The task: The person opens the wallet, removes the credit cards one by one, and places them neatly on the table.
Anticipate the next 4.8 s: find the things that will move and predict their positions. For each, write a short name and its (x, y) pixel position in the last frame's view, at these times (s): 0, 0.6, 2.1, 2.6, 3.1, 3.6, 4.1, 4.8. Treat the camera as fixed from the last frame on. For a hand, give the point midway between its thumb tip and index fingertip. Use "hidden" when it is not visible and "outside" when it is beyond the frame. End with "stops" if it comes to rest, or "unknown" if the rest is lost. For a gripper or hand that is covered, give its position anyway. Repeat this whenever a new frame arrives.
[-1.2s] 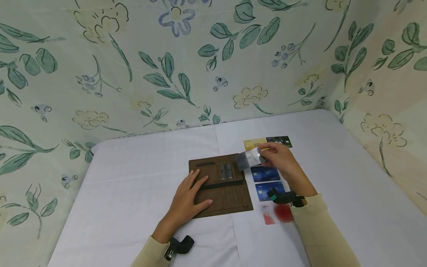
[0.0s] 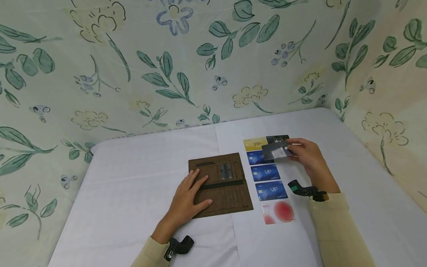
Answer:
plain black chip card: (276, 151) (285, 153) (285, 154) stops
right hand: (291, 142) (301, 144) (303, 148) (301, 151) (301, 150) (295, 147) (282, 145) (257, 150)

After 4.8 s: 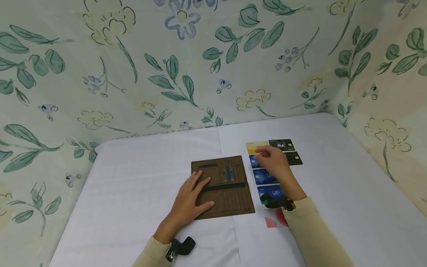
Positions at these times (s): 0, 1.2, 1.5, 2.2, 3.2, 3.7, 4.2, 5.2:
black Vip card: (231, 173) (231, 173) (231, 173) (231, 172) (233, 172) (235, 172) (236, 171) (239, 169)
right hand: (260, 153) (237, 167) (237, 167) (236, 166) (240, 167) (242, 167) (244, 165) (252, 162)

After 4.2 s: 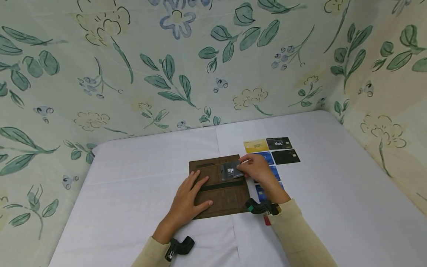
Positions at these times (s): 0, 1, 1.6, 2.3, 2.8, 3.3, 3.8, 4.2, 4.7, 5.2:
black Vip card: (234, 170) (237, 168) (241, 166) (258, 166) (278, 163) (290, 165) (293, 169) stops
right hand: (242, 164) (250, 161) (254, 158) (272, 156) (292, 154) (306, 156) (308, 161) (308, 164) stops

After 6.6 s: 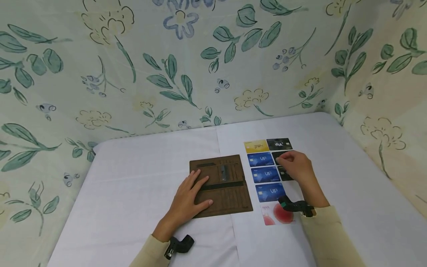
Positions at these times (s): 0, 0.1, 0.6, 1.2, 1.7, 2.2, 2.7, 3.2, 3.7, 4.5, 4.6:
right hand: (284, 157) (279, 157) (260, 156) (241, 160) (232, 166) (231, 167) stops

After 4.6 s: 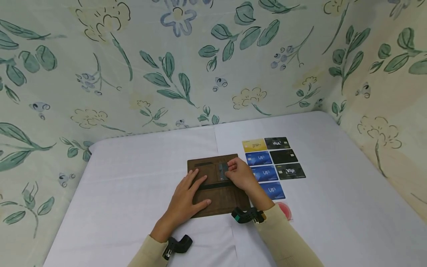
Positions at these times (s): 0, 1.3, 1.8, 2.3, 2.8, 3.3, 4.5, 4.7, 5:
dark gray chip card: (224, 171) (228, 171) (229, 170) (231, 170) (232, 170) (238, 166) (281, 173) (291, 178) (299, 182)
right hand: (230, 169) (236, 168) (239, 167) (241, 165) (244, 165) (253, 160) (298, 166) (308, 172) (315, 176)

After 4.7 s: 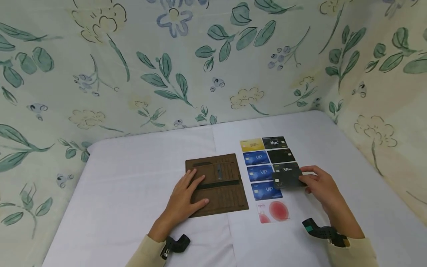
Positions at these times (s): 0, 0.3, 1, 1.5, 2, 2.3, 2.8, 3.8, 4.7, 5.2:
dark gray chip card: (288, 178) (296, 182) (295, 186) stops
right hand: (305, 172) (312, 176) (311, 179) (311, 183) (310, 184) (311, 184) (311, 185) (299, 176) (245, 167) (232, 166)

